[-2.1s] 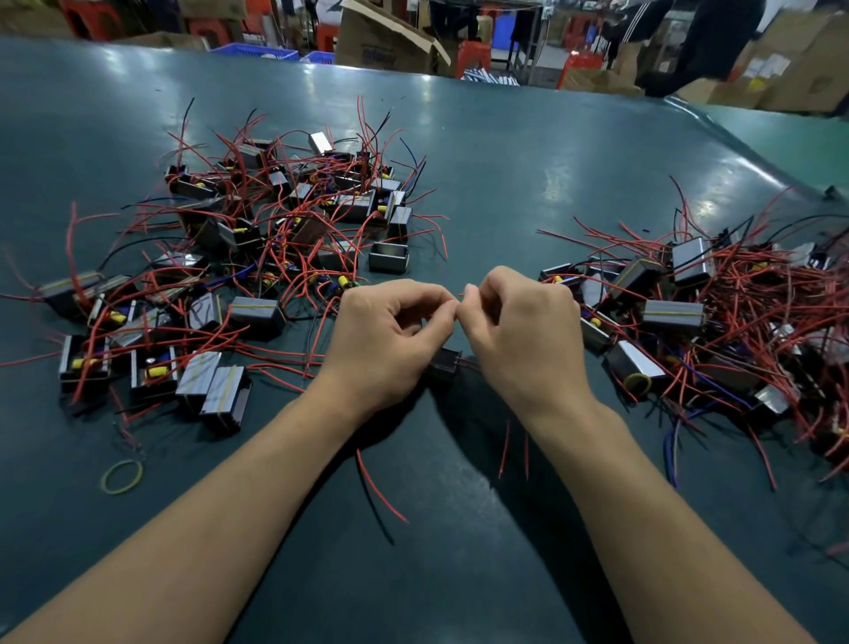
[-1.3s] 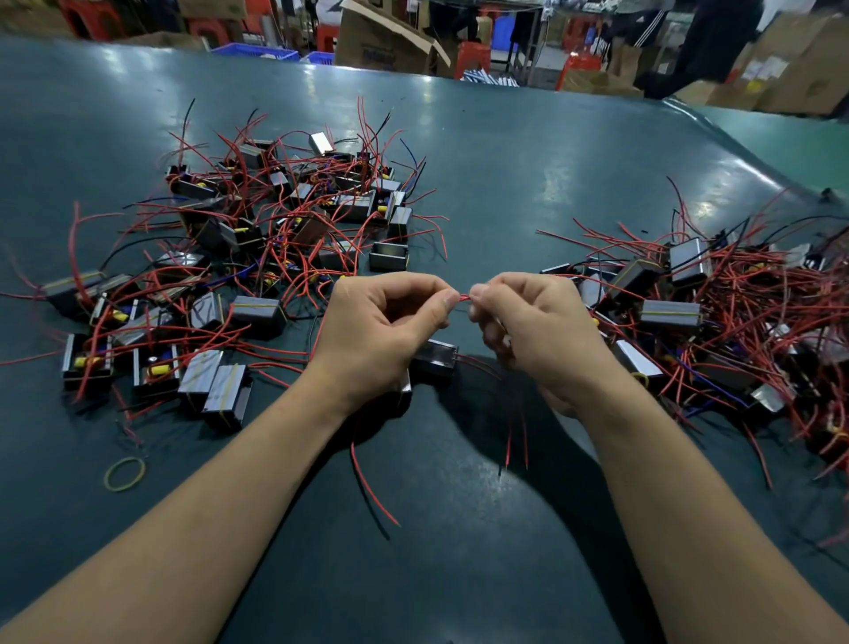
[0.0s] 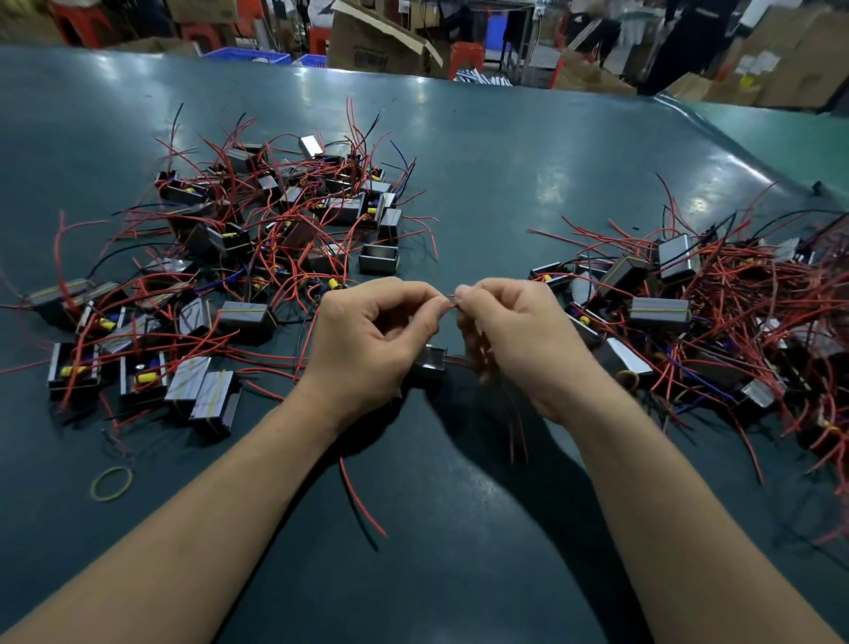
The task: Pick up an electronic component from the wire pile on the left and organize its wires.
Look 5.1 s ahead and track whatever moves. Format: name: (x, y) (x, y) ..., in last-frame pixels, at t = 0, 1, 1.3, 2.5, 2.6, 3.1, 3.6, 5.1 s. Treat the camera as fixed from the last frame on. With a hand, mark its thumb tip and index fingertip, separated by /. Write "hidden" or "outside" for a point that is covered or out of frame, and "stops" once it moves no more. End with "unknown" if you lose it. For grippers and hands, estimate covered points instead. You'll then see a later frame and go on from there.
black box module with red wires: (426, 364) (430, 365) (430, 363) (430, 369) (425, 372) (425, 380) (431, 379) (415, 393)
left hand: (442, 302)/(443, 311) (447, 297)/(452, 298) (348, 245)/(352, 283) (395, 280)/(392, 283) (392, 276)/(392, 281) (402, 291)/(401, 292) (415, 295)/(410, 301) (424, 295)/(430, 289)
right hand: (455, 291)/(463, 328) (456, 291)/(468, 340) (468, 287)/(465, 310) (409, 311)/(406, 295) (412, 316)/(407, 296) (425, 326)/(424, 330) (427, 315)/(432, 305) (451, 285)/(447, 298)

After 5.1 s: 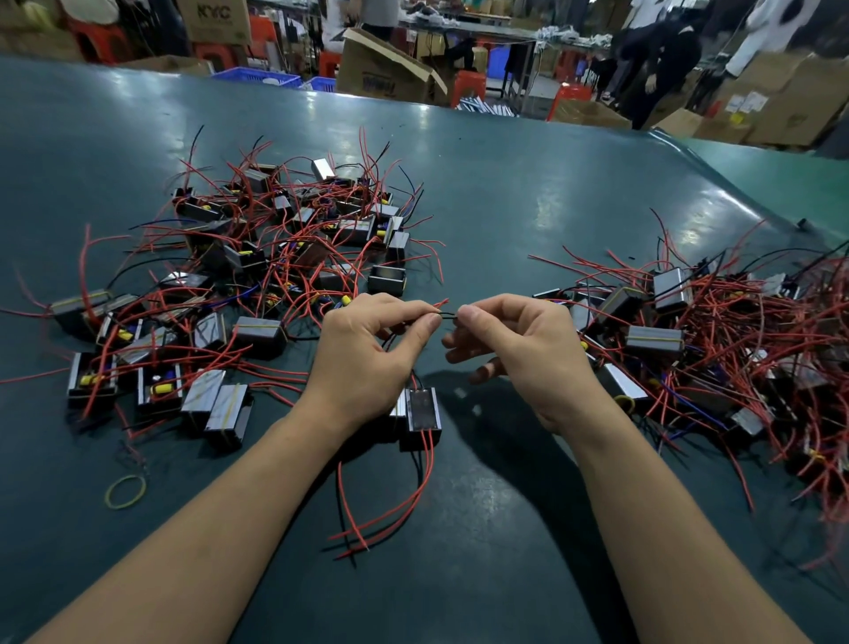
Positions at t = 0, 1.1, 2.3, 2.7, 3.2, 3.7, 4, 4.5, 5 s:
left hand: (433, 318)/(438, 313) (433, 316)/(437, 309) (433, 324)/(439, 327) (440, 330)/(445, 330) (428, 322)/(434, 326) (429, 322)/(438, 330) (437, 326)/(443, 332) (430, 319)/(436, 325) (433, 325)/(438, 323)
right hand: (460, 310)/(456, 323) (462, 314)/(458, 321) (460, 311)/(462, 318) (467, 332)/(474, 343) (442, 310)/(466, 334) (454, 318)/(461, 335) (452, 333)/(470, 339) (455, 322)/(455, 328) (451, 340)/(478, 343)

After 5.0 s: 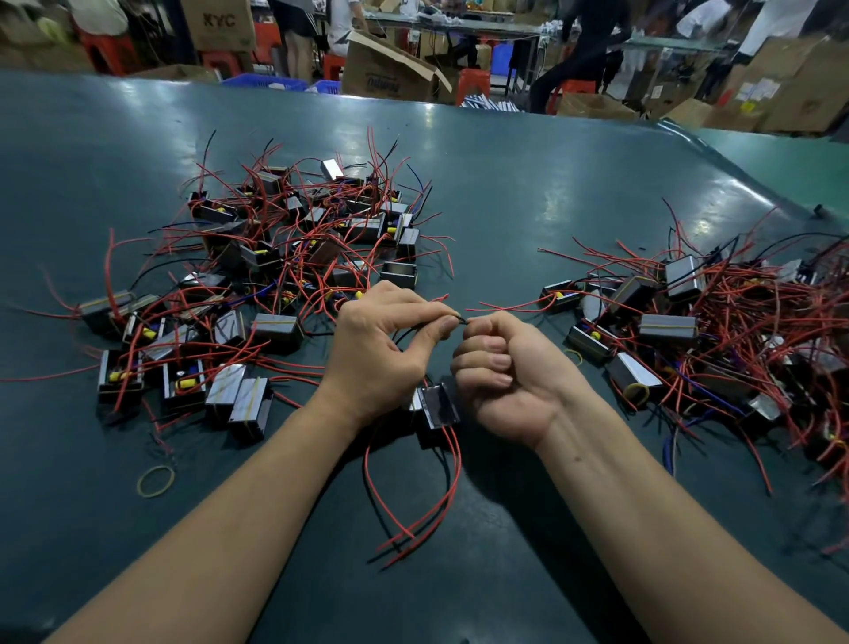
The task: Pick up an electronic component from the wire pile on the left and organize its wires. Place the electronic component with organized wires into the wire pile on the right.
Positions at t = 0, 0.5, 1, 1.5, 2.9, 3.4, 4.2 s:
left hand: (446, 317)/(451, 314) (439, 308)/(448, 310) (445, 305)/(451, 299) (432, 304)/(439, 308) (279, 253)/(341, 234) (303, 251)/(368, 243) (427, 302)/(424, 308)
right hand: (464, 331)/(491, 332) (461, 309)/(460, 323) (470, 313)/(498, 325) (456, 313)/(460, 309) (436, 274)/(354, 349) (451, 287)/(451, 310) (564, 283)/(561, 300)

